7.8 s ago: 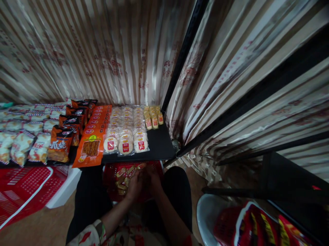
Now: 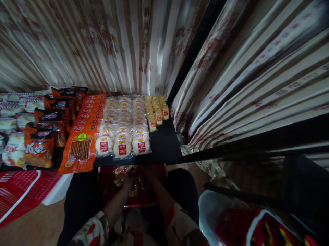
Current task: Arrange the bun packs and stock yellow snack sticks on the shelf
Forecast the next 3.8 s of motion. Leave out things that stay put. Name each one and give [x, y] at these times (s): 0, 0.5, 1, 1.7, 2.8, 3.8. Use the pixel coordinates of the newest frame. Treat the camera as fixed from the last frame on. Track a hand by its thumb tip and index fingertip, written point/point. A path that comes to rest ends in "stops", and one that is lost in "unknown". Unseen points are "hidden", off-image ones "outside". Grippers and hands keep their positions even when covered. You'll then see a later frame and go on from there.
small yellow snack pack with red label: hidden [140, 171] [149, 173] [161, 160] [165, 131] [161, 123]
right hand: [142, 163]/[141, 162] [146, 169]/[142, 164] [155, 175]/[153, 170] [168, 170]/[168, 160] unknown

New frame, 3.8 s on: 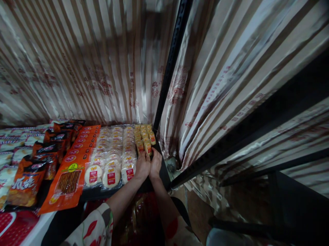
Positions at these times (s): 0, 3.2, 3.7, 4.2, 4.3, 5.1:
small yellow snack pack with red label: hidden hidden hidden [123, 213] [126, 213] [141, 198]

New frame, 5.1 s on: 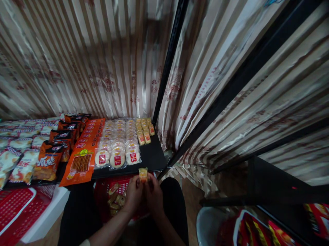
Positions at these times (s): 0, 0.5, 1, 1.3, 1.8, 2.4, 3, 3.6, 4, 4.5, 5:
small yellow snack pack with red label: [143, 175] [150, 158] [153, 154] [155, 149] [156, 140] [155, 133] [153, 132] [153, 132] [153, 131] [152, 130] [153, 133]
left hand: [141, 182]/[143, 178] [148, 163]/[149, 160] [150, 158]/[152, 156] [152, 153]/[153, 151] [155, 145]/[154, 142] [152, 143]/[150, 140] [152, 143]/[151, 140] [152, 143]/[152, 140] [151, 143]/[151, 140] [150, 143]/[151, 139] [152, 146]/[153, 142]
right hand: [147, 183]/[147, 175] [153, 164]/[153, 156] [153, 159]/[155, 152] [155, 154]/[157, 148] [157, 145]/[160, 138] [155, 137]/[157, 131] [153, 136]/[155, 131] [155, 133]/[157, 131] [155, 132]/[155, 130] [154, 133]/[155, 130] [156, 136]/[157, 133]

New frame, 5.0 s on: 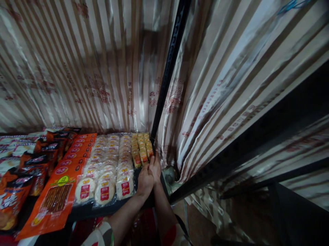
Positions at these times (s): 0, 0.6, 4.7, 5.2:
left hand: [148, 171]/[150, 165] [151, 199]/[153, 188] unknown
right hand: [153, 157]/[155, 151] [155, 180]/[155, 172] [119, 223]/[121, 217] [121, 239]/[122, 227]

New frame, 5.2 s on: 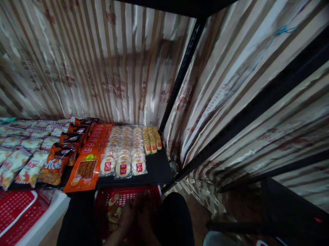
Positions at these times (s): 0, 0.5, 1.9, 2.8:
small yellow snack pack with red label: hidden [140, 200] [151, 190] [152, 174]
left hand: [132, 205]/[134, 206] [134, 207]/[136, 207] [145, 194]/[149, 196] [149, 183]/[151, 176]
right hand: [135, 205]/[136, 198] [139, 209]/[139, 200] [154, 198]/[154, 190] [156, 180]/[155, 173]

